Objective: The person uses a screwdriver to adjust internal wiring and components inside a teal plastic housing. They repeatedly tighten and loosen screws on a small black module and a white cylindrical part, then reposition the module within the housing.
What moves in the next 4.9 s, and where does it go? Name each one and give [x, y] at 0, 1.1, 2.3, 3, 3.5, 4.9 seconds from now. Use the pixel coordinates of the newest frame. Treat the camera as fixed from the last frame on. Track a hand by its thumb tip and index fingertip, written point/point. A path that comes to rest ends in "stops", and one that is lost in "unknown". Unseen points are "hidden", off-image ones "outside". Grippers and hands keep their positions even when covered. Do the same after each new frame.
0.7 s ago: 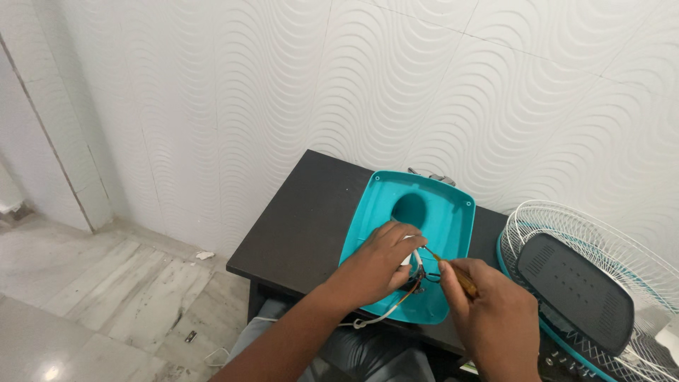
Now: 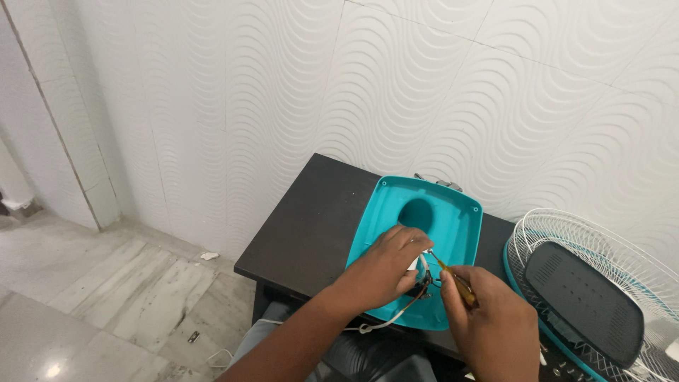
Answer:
yellow-handled screwdriver: [454, 277] [454, 267] [449, 259] [439, 256] [445, 259] [450, 264]
right hand: [442, 276]/[452, 275] [446, 273]/[469, 273] [450, 264]/[473, 270] [441, 261]/[471, 265] [447, 264]/[477, 277] [448, 272]/[463, 264]

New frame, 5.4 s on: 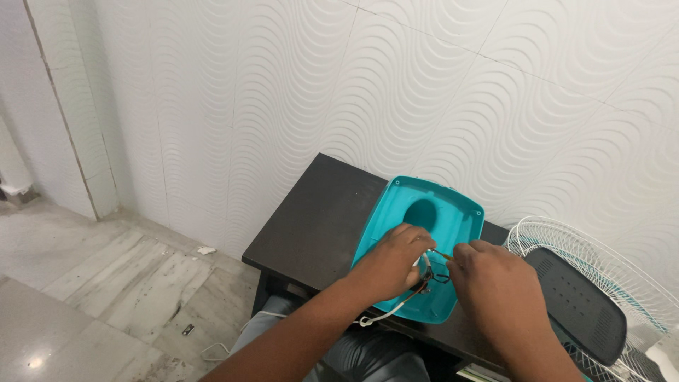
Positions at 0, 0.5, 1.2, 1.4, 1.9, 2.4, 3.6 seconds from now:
yellow-handled screwdriver: [449, 258] [443, 255] [448, 257] [444, 256] [453, 263] [443, 257] [479, 263]
right hand: [447, 264]/[463, 267] [446, 258]/[470, 276] [447, 265]/[467, 270] [445, 258]/[470, 269] [445, 272]/[459, 260] [443, 265]/[455, 269] [476, 271]/[479, 275]

